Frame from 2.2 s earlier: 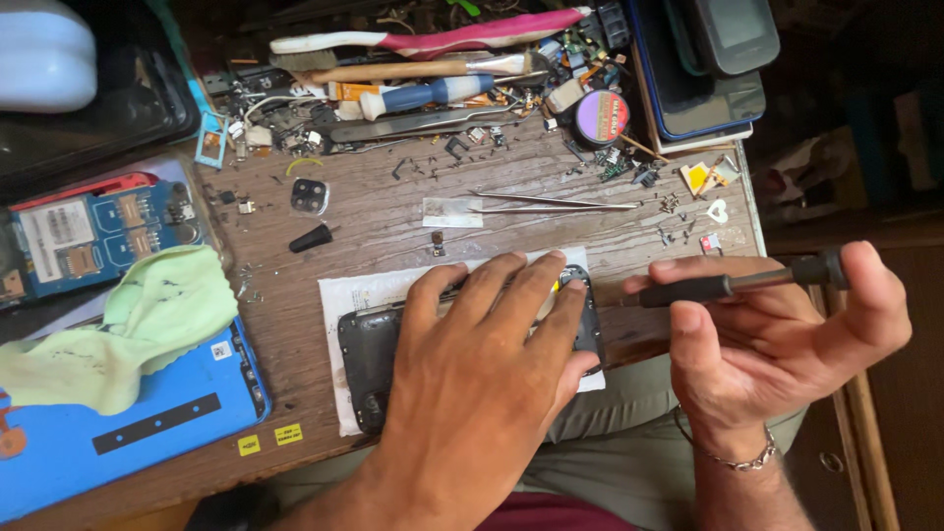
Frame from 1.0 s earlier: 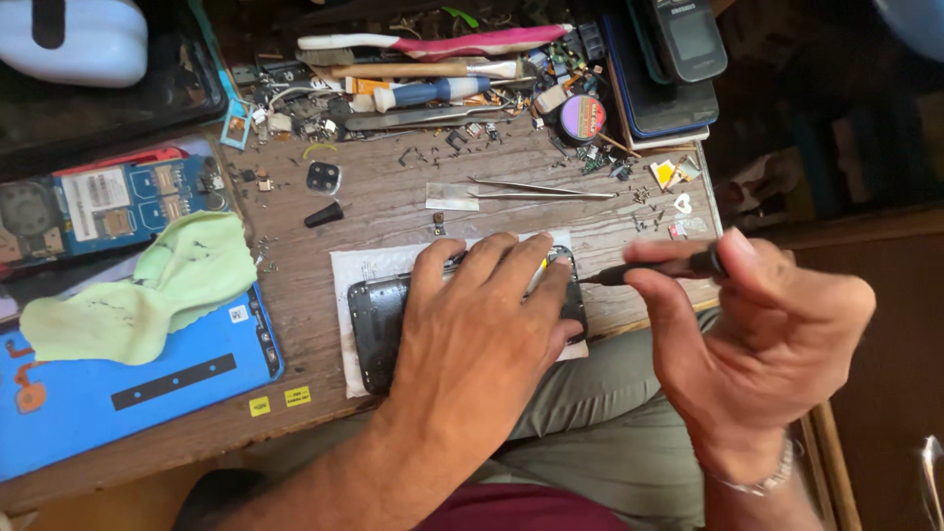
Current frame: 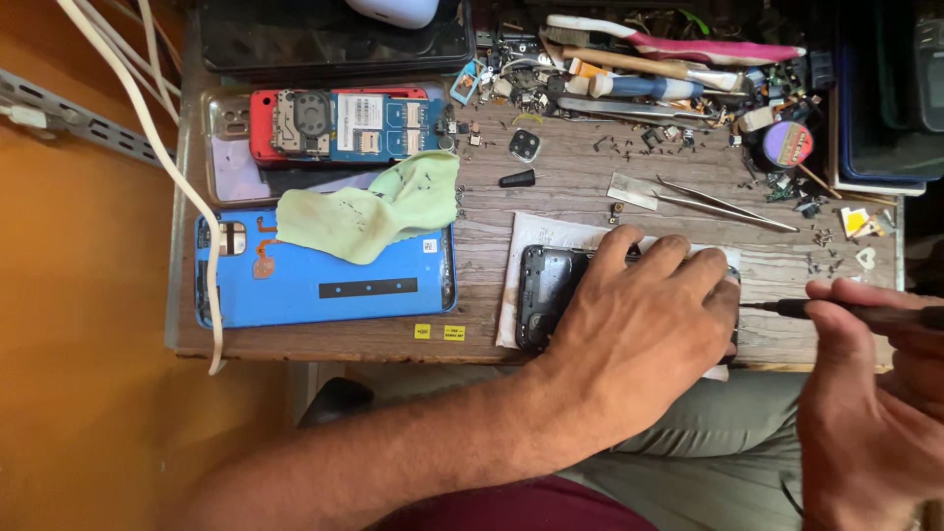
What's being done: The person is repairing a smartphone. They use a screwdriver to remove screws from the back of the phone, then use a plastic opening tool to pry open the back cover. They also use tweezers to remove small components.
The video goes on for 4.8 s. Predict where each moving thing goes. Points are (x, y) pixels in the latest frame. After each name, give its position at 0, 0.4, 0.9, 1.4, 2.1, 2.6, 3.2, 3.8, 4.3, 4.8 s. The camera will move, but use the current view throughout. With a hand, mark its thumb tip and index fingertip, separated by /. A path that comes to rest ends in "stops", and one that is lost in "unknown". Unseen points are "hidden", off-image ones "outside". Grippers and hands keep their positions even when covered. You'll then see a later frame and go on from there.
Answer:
black precision screwdriver: (853, 313) outside outside (840, 263) (507, 194) (490, 198) (833, 325) (792, 363) (813, 351) (914, 364)
left hand: (714, 340)/(713, 299) (716, 345)/(717, 290) (684, 383)/(700, 350) (668, 421)/(692, 353) (686, 425)/(713, 365) (676, 428)/(701, 367) (648, 414)/(699, 350) (650, 417)/(695, 351) (657, 419)/(699, 350) (649, 416)/(694, 351)
right hand: (833, 303)/(852, 302) outside (920, 270)/(928, 264) (774, 246)/(788, 228) (512, 208)/(506, 187) (489, 217)/(487, 182) (784, 308)/(794, 296) (755, 344)/(752, 327) (790, 349)/(797, 307) (884, 359)/outside

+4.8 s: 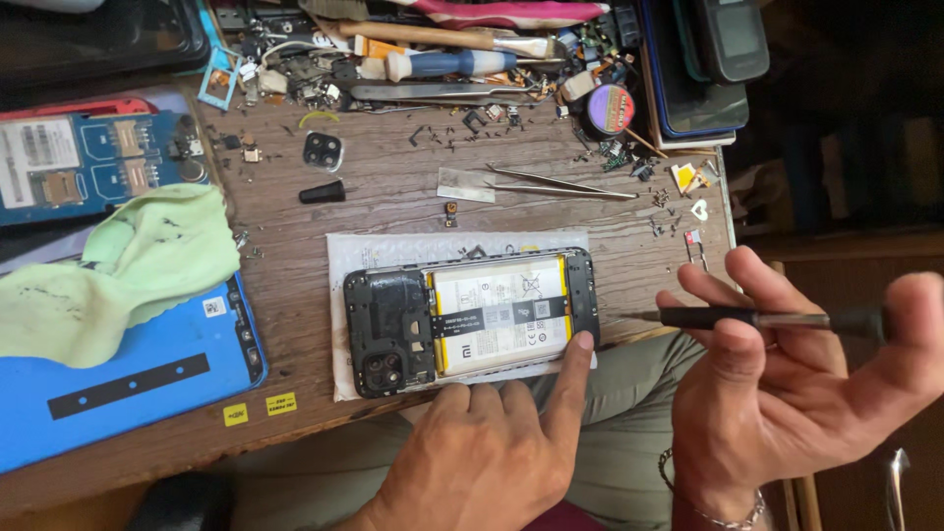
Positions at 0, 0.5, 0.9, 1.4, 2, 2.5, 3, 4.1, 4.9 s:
black precision screwdriver: (749, 319) (721, 315) (723, 318) (717, 326) (700, 319) (679, 353) hidden (680, 309) (502, 236)
left hand: (536, 418)/(566, 339) (532, 417)/(567, 341) (533, 415)/(566, 342) (529, 415)/(565, 340) (524, 408)/(556, 333) (521, 375)/(542, 324) unknown
right hand: (724, 321)/(880, 299) (703, 316)/(827, 309) (705, 316)/(825, 310) (690, 321)/(817, 321) (654, 326)/(806, 297) (616, 330)/(695, 288) (585, 338)/(684, 291) (646, 330)/(724, 281) (493, 255)/(461, 182)

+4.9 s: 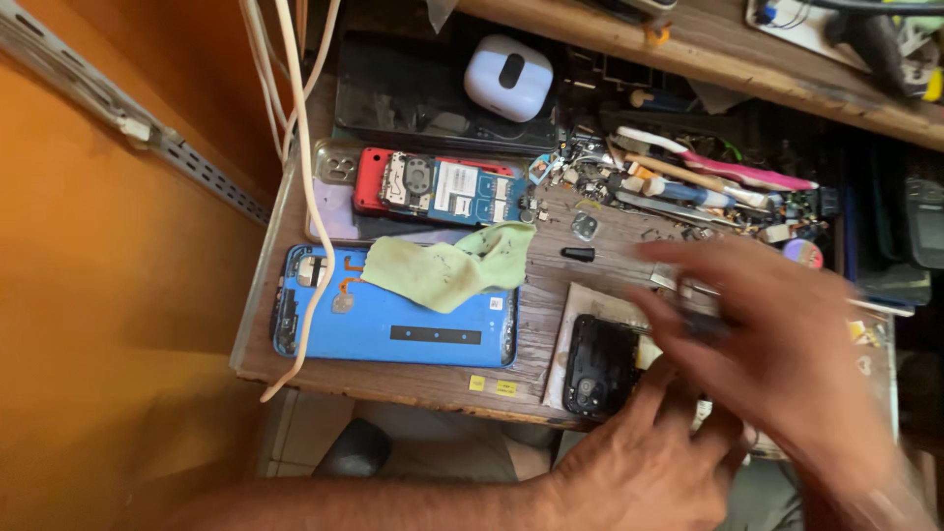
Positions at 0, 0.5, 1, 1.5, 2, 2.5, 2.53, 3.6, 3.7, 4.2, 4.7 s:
black precision screwdriver: (702, 324) (734, 368) (766, 411) (797, 453) (792, 455) outside outside (875, 451) (875, 445) (865, 404) (862, 406)
left hand: (700, 477)/(705, 427) (725, 427)/(745, 383) unknown
right hand: (685, 337)/(683, 276) (571, 294)/(545, 276) (598, 264)/(594, 250) (788, 431)/(774, 396) (764, 420)/(755, 388) outside outside (873, 447)/outside (874, 445)/outside (827, 404)/outside (796, 409)/outside

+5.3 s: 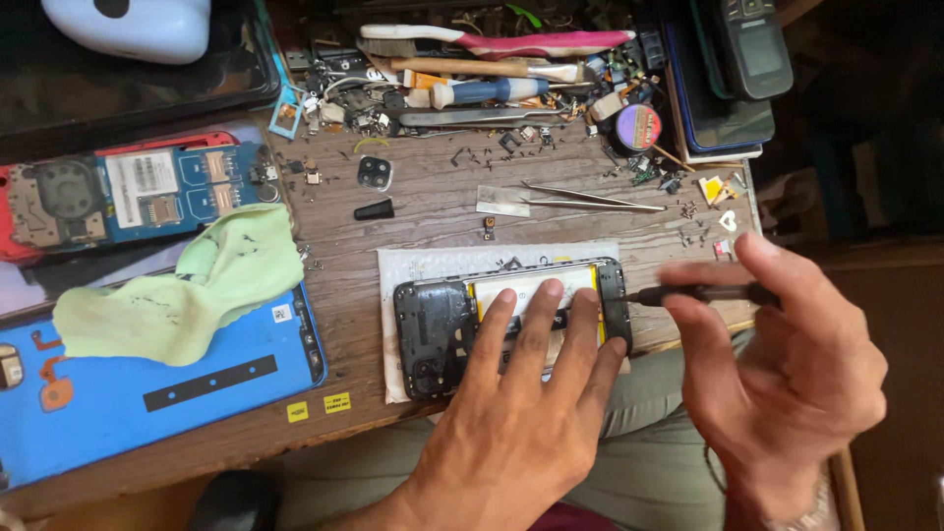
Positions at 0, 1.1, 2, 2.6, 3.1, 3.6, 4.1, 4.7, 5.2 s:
black precision screwdriver: (699, 294) (504, 226) (358, 259) (484, 215) (647, 366) (526, 302) (528, 297) (531, 288) (631, 268)
left hand: (594, 396)/(606, 336) (590, 400)/(604, 337) (470, 467)/(458, 432) (413, 450)/(435, 344) (409, 437)/(432, 327) (414, 432)/(430, 331) (423, 427)/(440, 337) (418, 429)/(437, 333) (401, 429)/(439, 340)
right hand: (667, 298)/(770, 231) (495, 264)/(474, 209) (361, 285)/(354, 246) (484, 233)/(465, 223) (603, 325)/(614, 330) (512, 284)/(502, 277) (507, 274)/(504, 271) (504, 285)/(492, 266) (618, 280)/(658, 246)

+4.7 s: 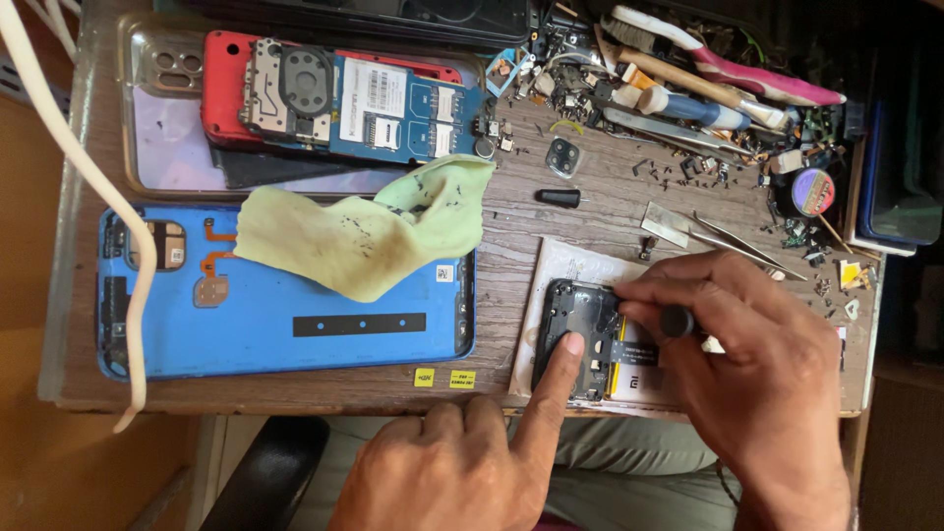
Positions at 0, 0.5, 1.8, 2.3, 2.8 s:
black precision screwdriver: (674, 320) (816, 337) (758, 356) (740, 313) (736, 303)
left hand: (504, 423)/(556, 335) (483, 418)/(551, 342) (499, 415)/(548, 339) (485, 415)/(553, 338) (486, 412)/(550, 334)
right hand: (639, 307)/(640, 286) (801, 345)/(851, 324) (732, 344)/(827, 273) (704, 312)/(872, 268) (690, 305)/(858, 268)

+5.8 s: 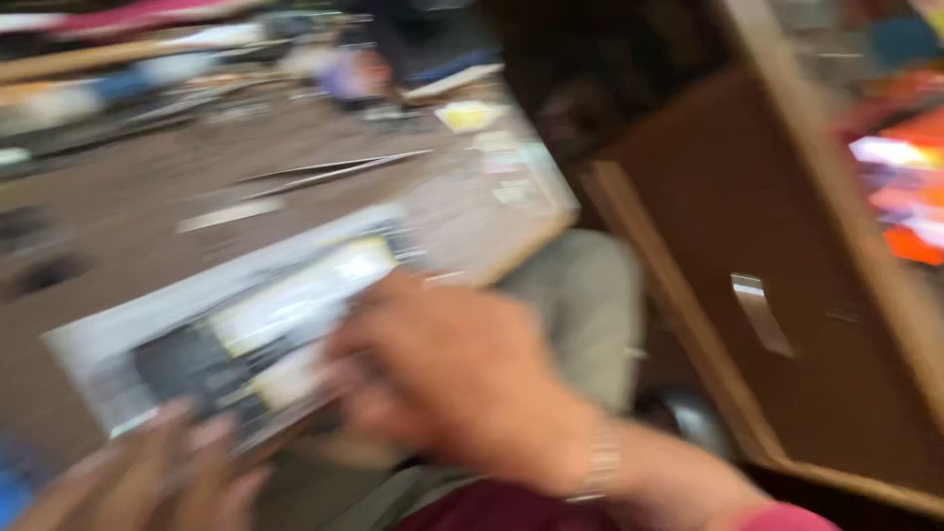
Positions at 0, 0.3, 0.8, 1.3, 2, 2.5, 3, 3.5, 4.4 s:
black precision screwdriver: hidden (405, 362) (379, 389) (383, 386) (452, 329) (433, 363) (430, 368) (416, 374) (321, 413)
right hand: (340, 370)/(348, 354) (362, 358)/(362, 341) (345, 377)/(333, 377) (349, 372)/(341, 368) (414, 346)/(398, 276) (411, 365)/(440, 322) (411, 370)/(430, 340) (402, 372)/(436, 303) (315, 437)/(249, 306)

